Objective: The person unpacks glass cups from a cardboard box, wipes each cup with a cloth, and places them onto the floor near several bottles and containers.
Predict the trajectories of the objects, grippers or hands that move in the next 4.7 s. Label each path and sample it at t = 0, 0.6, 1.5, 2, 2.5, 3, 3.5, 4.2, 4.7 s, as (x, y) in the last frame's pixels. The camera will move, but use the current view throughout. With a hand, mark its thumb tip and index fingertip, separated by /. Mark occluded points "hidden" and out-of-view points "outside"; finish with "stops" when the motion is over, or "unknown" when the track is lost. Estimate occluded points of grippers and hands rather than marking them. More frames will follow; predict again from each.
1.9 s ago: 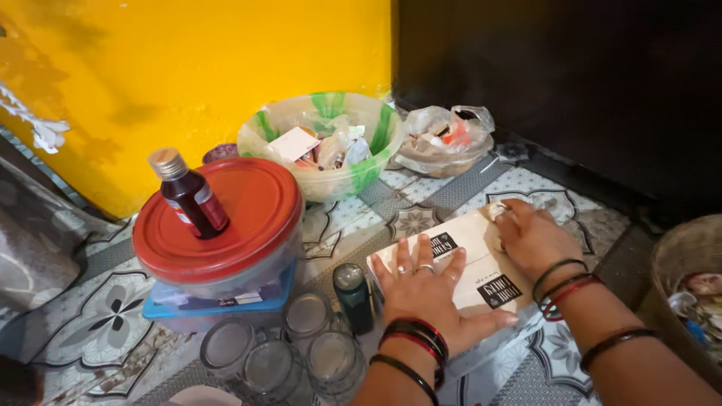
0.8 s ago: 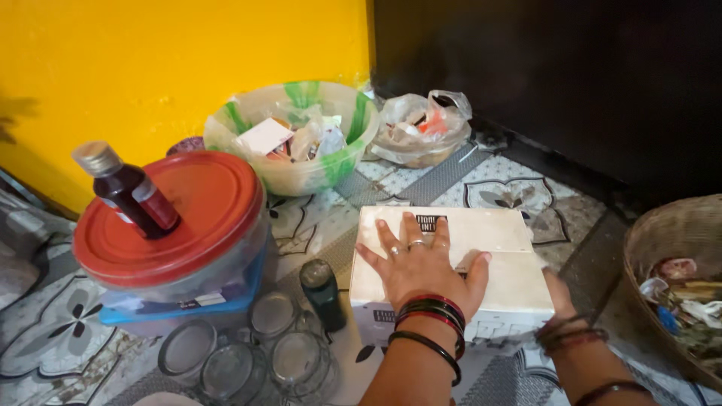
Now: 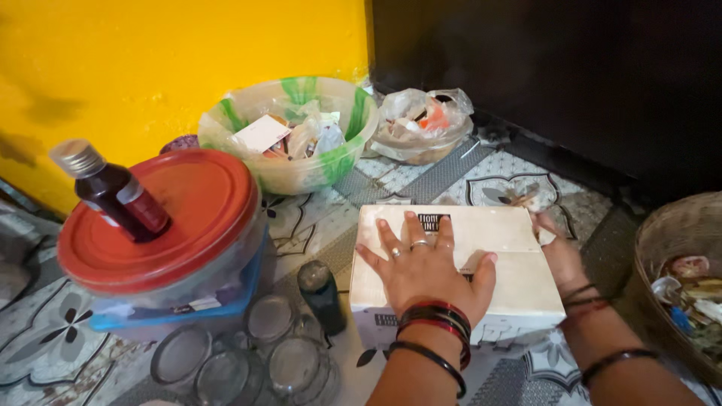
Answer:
white cardboard box: (455, 273) (449, 284) (443, 282) (450, 295) (436, 304) (430, 297) (434, 290) (438, 307) (457, 321)
off-white wiping cloth: (535, 222) (541, 318) (534, 355) (531, 371) (515, 308) (493, 220) (512, 255) (533, 294) (466, 311)
left hand: (488, 260)/(439, 219) (452, 243)/(415, 207) (458, 254)/(406, 212) (464, 253)/(407, 209) (473, 254)/(434, 212) (493, 271)/(433, 214) (495, 269)/(434, 214) (508, 269)/(439, 212) (434, 321)/(405, 268)
right hand: (533, 216)/(515, 211) (555, 269)/(533, 275) (467, 223)/(450, 221) (519, 319)/(507, 314) (497, 328)/(505, 307) (474, 205)/(451, 200) (487, 226)/(467, 225) (540, 272)/(531, 280) (491, 297)/(492, 261)

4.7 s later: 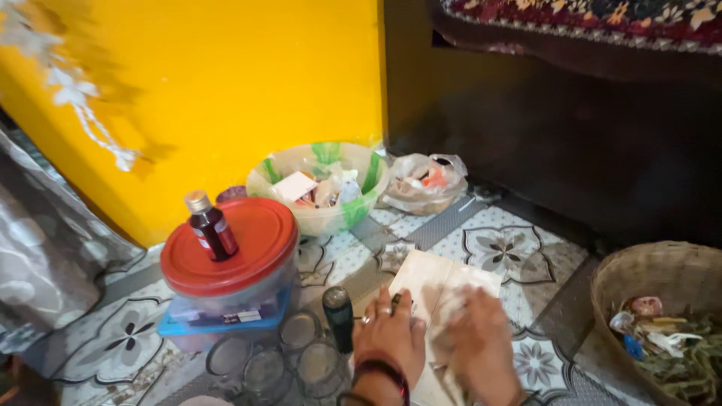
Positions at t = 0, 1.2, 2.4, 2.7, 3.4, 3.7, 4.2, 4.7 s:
white cardboard box: (440, 327) (432, 324) (423, 340) (431, 345) (416, 344) (417, 349) (420, 342) (420, 324)
off-white wiping cloth: (448, 321) (451, 297) (529, 326) (538, 343) (485, 309) (458, 326) (443, 394) (471, 321)
left hand: (423, 326)/(404, 288) (419, 321)/(402, 278) (395, 319)/(378, 278) (408, 332)/(380, 302) (419, 337)/(415, 337) (416, 327)/(411, 334) outside (408, 369)/(402, 345)
right hand: (464, 310)/(467, 285) (447, 328)/(453, 294) (499, 299)/(498, 304) (522, 343)/(530, 333) (496, 323)/(481, 300) (474, 337)/(450, 316) outside (446, 338)/(449, 310)

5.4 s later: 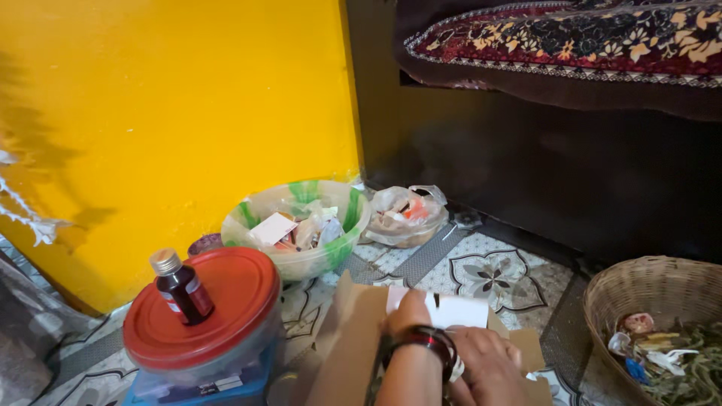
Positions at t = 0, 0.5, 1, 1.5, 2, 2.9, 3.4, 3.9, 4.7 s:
off-white wiping cloth: (456, 367) (453, 356) (458, 347) (530, 340) (492, 342) (464, 355) (490, 347) (668, 335) (638, 349)
clear glass cup: outside outside outside outside (407, 312) (402, 315) (435, 265) (622, 299) (610, 374)
left hand: (422, 279)/(412, 279) (470, 285)/(448, 289) (445, 303)/(435, 287) (464, 358)/(453, 323) (432, 329)/(426, 310) (421, 341)/(414, 319) (451, 282)/(435, 246) (621, 324)/(579, 263) outside/(577, 357)
right hand: (454, 377)/(446, 333) (448, 375)/(453, 322) (460, 362)/(457, 323) (556, 311)/(558, 300) (512, 327)/(522, 303) (478, 358)/(465, 328) (502, 333)/(499, 308) (663, 339)/(661, 306) (642, 347)/(634, 320)

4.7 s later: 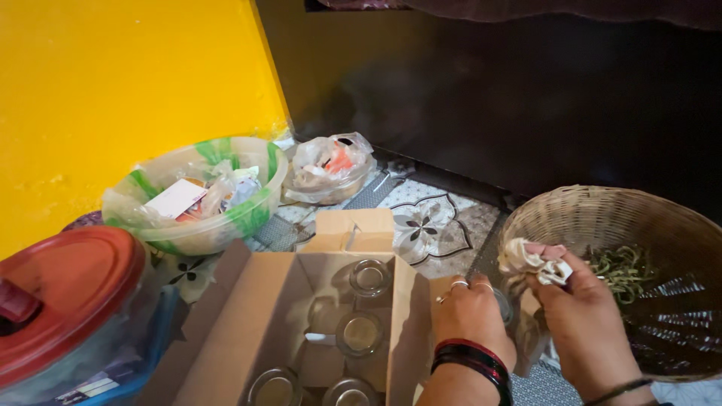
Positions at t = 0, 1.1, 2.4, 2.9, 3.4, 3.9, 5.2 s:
off-white wiping cloth: (530, 276) (422, 278) (498, 271) (533, 265) (521, 265) (476, 255) (403, 308)
clear glass cup: (494, 307) hidden hidden hidden hidden hidden (470, 310)
clear glass cup: (360, 334) (353, 319) hidden (468, 206) (453, 233) hidden (455, 262)
clear glass cup: (370, 280) (370, 280) (370, 280) (370, 280) (370, 280) hidden (350, 260)
left hand: (496, 338)/(476, 292) (401, 323)/(350, 281) (445, 209)/(423, 186) (496, 227)/(480, 203) (484, 264)/(461, 240) (401, 245)/(395, 227) (351, 278)/(354, 250)
right hand: (533, 274)/(528, 248) (426, 281)/(422, 252) (503, 259)/(497, 237) (554, 249)/(552, 225) (538, 251)/(536, 231) (487, 251)/(487, 220) (409, 300)/(404, 269)

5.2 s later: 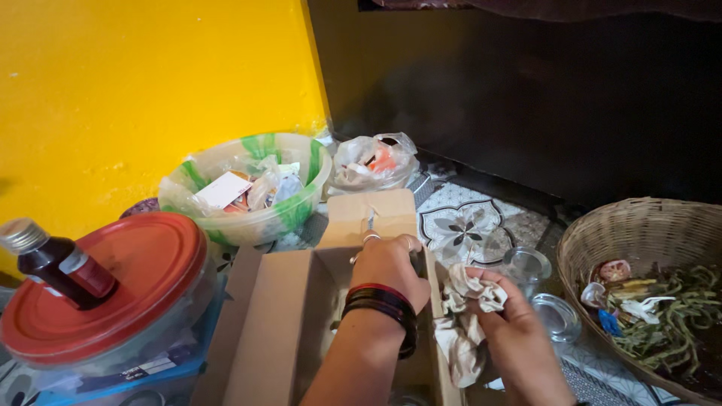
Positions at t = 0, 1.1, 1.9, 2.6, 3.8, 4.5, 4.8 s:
off-white wiping cloth: (466, 316) (593, 308) (620, 329) (606, 341) outside (613, 251) (471, 299)
clear glass cup: (413, 262) (529, 222) (594, 211) (610, 222) (600, 284) (599, 291) (598, 295)
wicker basket with vegetable scraps: (652, 299) (652, 299) outside outside hidden hidden hidden
left hand: (414, 280)/(417, 252) (551, 256)/(548, 209) (625, 236)/(606, 188) (645, 251)/(623, 200) (636, 332)/(620, 285) (573, 256)/(542, 186) (456, 296)/(413, 225)
right hand: (473, 308)/(468, 275) (629, 284)/(610, 281) (666, 327)/(623, 307) (626, 359)/(611, 337) outside (688, 237)/(626, 215) (467, 292)/(466, 262)

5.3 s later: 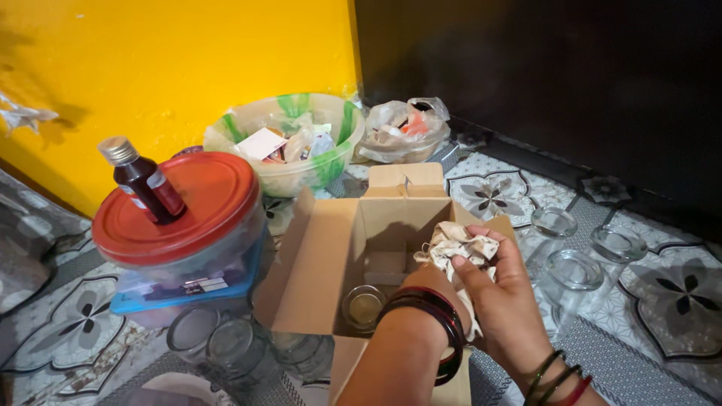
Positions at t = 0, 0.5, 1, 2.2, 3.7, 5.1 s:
off-white wiping cloth: (457, 257) (461, 260) (472, 261) outside (425, 271) (479, 215)
clear glass cup: hidden hidden (433, 232) (666, 300) stops
clear glass cup: (364, 307) (364, 307) (364, 307) (364, 307) (372, 288) (382, 195)
left hand: (458, 313)/(437, 281) (460, 310)/(442, 291) (460, 245)/(430, 240) outside/(687, 293) (404, 296)/(384, 287) (331, 142)/(294, 156)
right hand: (457, 258)/(467, 231) (463, 257)/(473, 229) (476, 252)/(488, 221) outside (424, 281)/(436, 243) (490, 209)/(495, 191)

